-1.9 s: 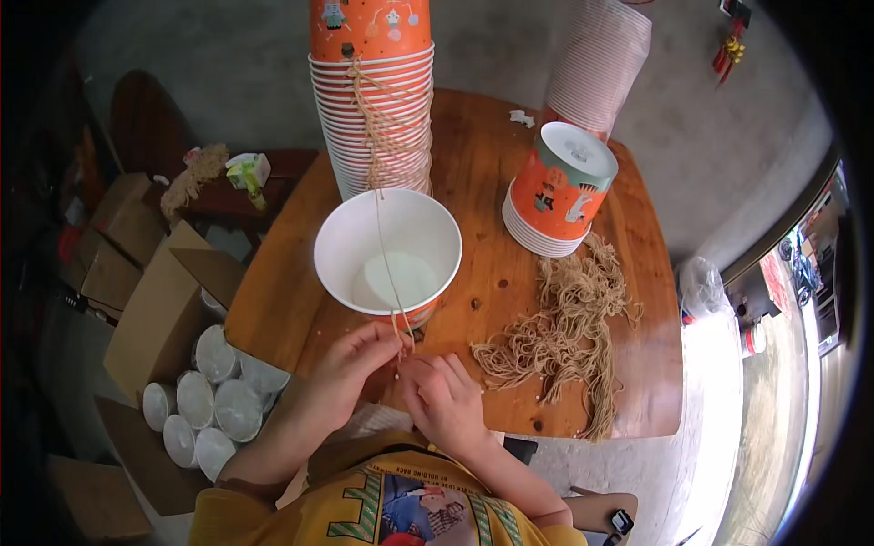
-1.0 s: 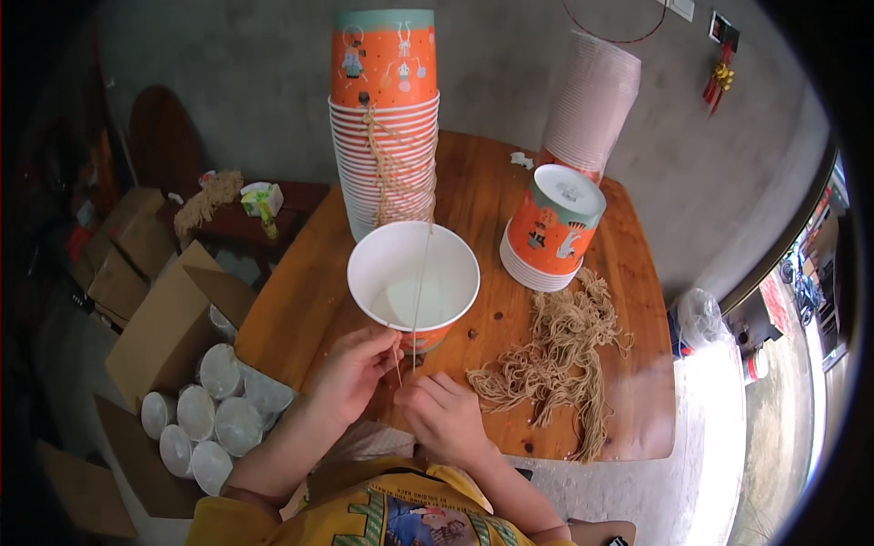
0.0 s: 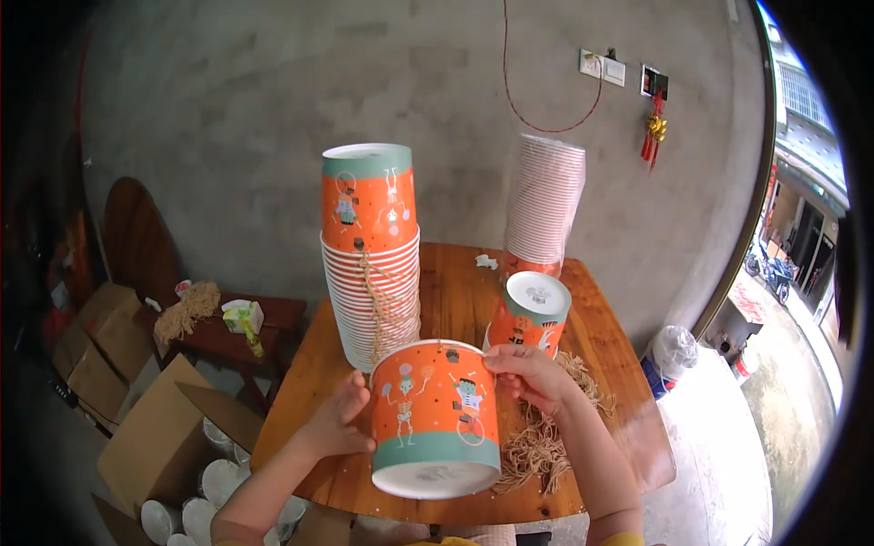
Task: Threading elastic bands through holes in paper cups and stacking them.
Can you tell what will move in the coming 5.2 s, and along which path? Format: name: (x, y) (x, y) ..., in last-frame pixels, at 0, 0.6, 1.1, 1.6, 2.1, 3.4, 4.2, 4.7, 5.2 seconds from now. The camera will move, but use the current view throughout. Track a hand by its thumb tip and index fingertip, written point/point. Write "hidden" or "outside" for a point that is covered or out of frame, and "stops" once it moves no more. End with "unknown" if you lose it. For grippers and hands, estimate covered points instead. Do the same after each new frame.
orange printed paper cup: (434, 418) (416, 163) (384, 126) (374, 167) (372, 187) stops
tan elastic string: (444, 341) (450, 273) (430, 199) (367, 225) (372, 255) hidden hidden hidden hidden
orange printed paper cup: (530, 314) (530, 314) (530, 314) (530, 314) (530, 314) (528, 316) (532, 285) (571, 234) (526, 396)
left hand: (380, 449)/(371, 404) (394, 231)/(320, 120) (362, 144)/(325, 108) (340, 170)/(323, 157) (343, 197)/(324, 181) (489, 351)/(478, 342) (485, 335)/(473, 331) (475, 303)/(473, 295) (473, 396)/(481, 377)
right hand: (488, 357)/(484, 363) (496, 189)/(490, 166) (435, 143)/(439, 134) (410, 195)/(425, 175) (408, 215)/(421, 193) (539, 310)/(543, 298) (550, 282)/(551, 266) (608, 274)/(617, 259) (554, 468)/(561, 463)

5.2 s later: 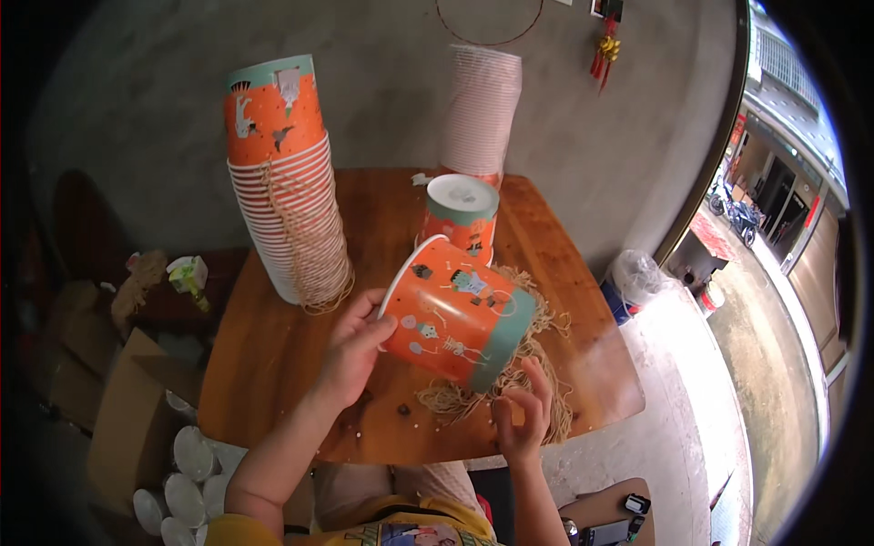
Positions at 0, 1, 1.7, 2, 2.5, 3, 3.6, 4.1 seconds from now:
orange printed paper cup: (455, 313) (374, 329) (379, 322) stops
tan elastic string: hidden hidden hidden hidden (562, 389) (537, 380) (477, 404) (478, 400)
left hand: (390, 315)/(400, 293) (377, 374)/(394, 359) (390, 382)/(404, 366) (389, 378)/(396, 367) (417, 395)/(430, 368) (531, 389)/(531, 375) (446, 430)/(455, 425) (429, 468)/(438, 463)
right hand: (503, 398)/(509, 392) (411, 420)/(407, 406) (404, 406)/(403, 385) (414, 411)/(420, 402) (572, 390)/(581, 390) (550, 363)/(554, 362) (523, 359)/(534, 343) (516, 300)/(520, 286)

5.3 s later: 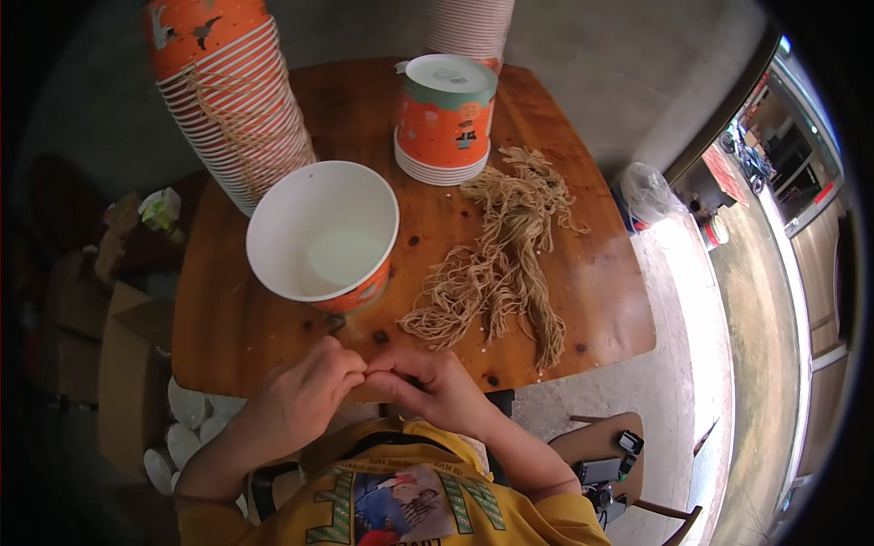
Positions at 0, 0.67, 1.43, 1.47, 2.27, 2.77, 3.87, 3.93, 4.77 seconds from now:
tan elastic string: (367, 373) (363, 352) (377, 295) (377, 295) (372, 293) (366, 287) (370, 270) (367, 270) (368, 284)
left hand: (358, 382)/(356, 370) (338, 356)/(331, 343) (352, 305)/(358, 281) (352, 305)/(359, 280) (351, 306)/(361, 279) (348, 278)/(349, 280) (376, 270)/(381, 271) stops
right hand: (373, 385)/(373, 381) (383, 352)/(385, 346) (382, 306)/(396, 302) (381, 305)/(395, 300) (374, 302)/(389, 294) (373, 296)/(382, 291) (379, 259)/(372, 262) (379, 248)/(368, 252) (378, 288)/(392, 282)

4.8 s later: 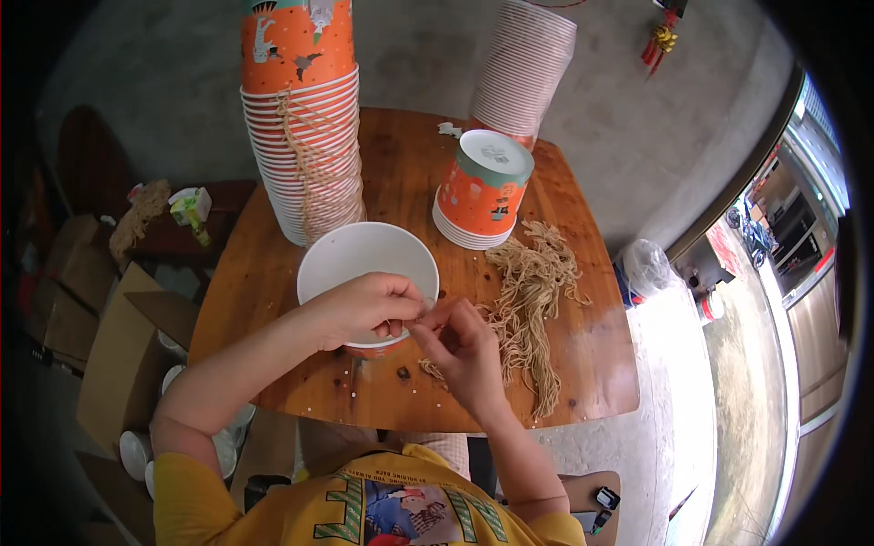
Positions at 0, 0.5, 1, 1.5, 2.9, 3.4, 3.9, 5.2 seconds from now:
tan elastic string: (407, 325) (420, 316) (423, 314) (418, 322) (429, 318) (423, 324) stops
left hand: (419, 311)/(420, 317) (411, 315)/(419, 307) (412, 317)/(424, 306) (408, 316)/(410, 311) (412, 322)/(424, 279) (412, 321)/(424, 283) (412, 324)/(426, 284) (409, 322)/(415, 307)
right hand: (416, 329)/(429, 326) (445, 324)/(441, 312) (425, 323)/(438, 318) (421, 329)/(434, 324) (433, 326)/(441, 314) (424, 336)/(437, 322) (425, 329)/(433, 325) (425, 333)/(431, 330)

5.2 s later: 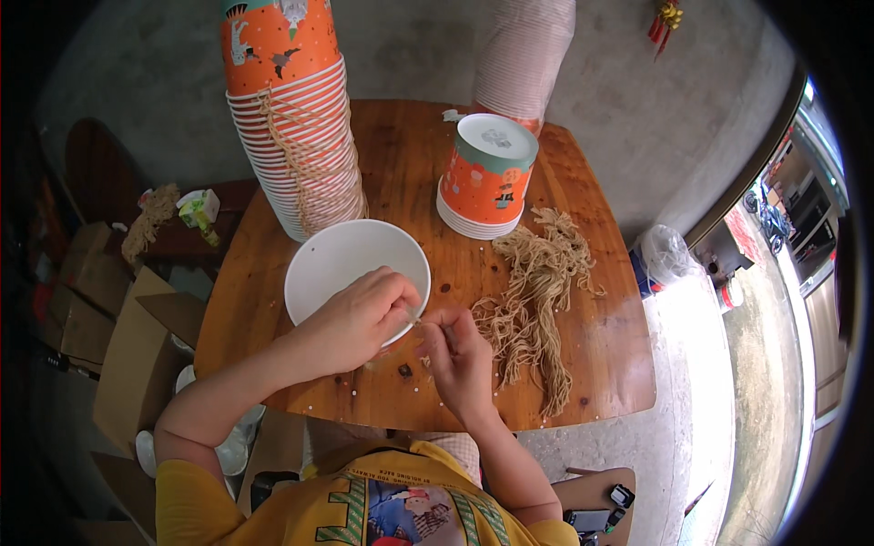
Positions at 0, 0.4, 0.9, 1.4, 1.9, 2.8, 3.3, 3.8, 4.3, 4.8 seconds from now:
tan elastic string: (414, 319) (414, 325) (405, 325) (409, 324) (407, 325) (414, 336) (416, 342) (414, 339) (415, 337) (414, 330)
left hand: (404, 319)/(411, 303) (401, 310)/(400, 310) (398, 297)/(398, 300) (401, 311)/(402, 312) (397, 315)/(402, 311) (407, 334)/(400, 326) (405, 329)/(400, 322) (405, 328)/(399, 324) (404, 325)/(396, 320) (408, 328)/(402, 322)
right hand: (424, 330)/(430, 326) (421, 335)/(427, 334) (418, 347)/(422, 349) (409, 338)/(420, 326) (411, 336)/(418, 327) (410, 345)/(427, 334) (424, 343)/(424, 338) (416, 344)/(422, 337) (422, 347)/(424, 347) (413, 340)/(425, 331)

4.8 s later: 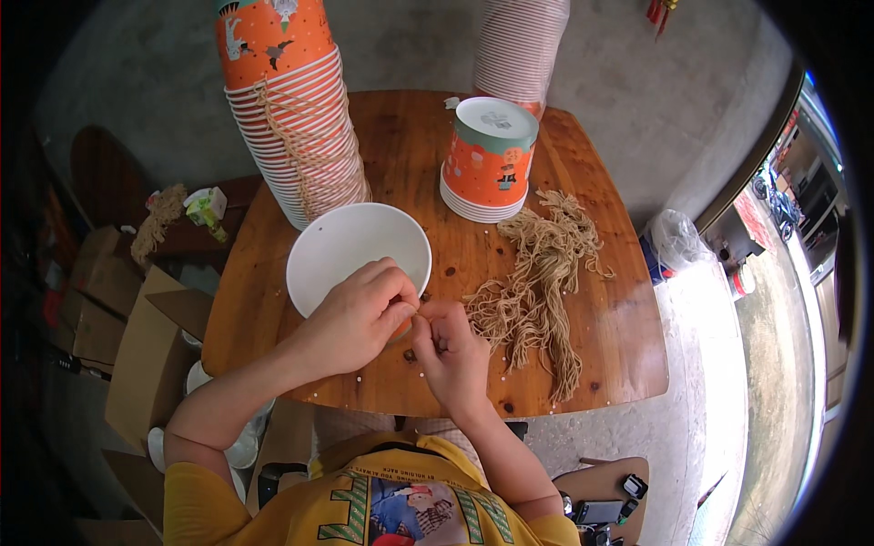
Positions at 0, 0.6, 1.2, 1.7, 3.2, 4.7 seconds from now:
orange printed paper cup: (358, 268) (345, 259) (334, 260) (347, 259) (315, 269) (315, 269)
tan elastic string: (415, 313) (395, 327) (352, 368) (337, 382) (407, 288) (344, 290)
left hand: (409, 310)/(403, 304) (364, 318)/(362, 300) (341, 342)/(354, 346) (323, 315)/(336, 322) (356, 327)/(355, 271) (378, 303)/(387, 300)
right hand: (415, 324)/(427, 314) (411, 356)/(408, 351) (363, 402)/(358, 403) (349, 421)/(349, 416) (399, 315)/(401, 307) (395, 305)/(392, 299)

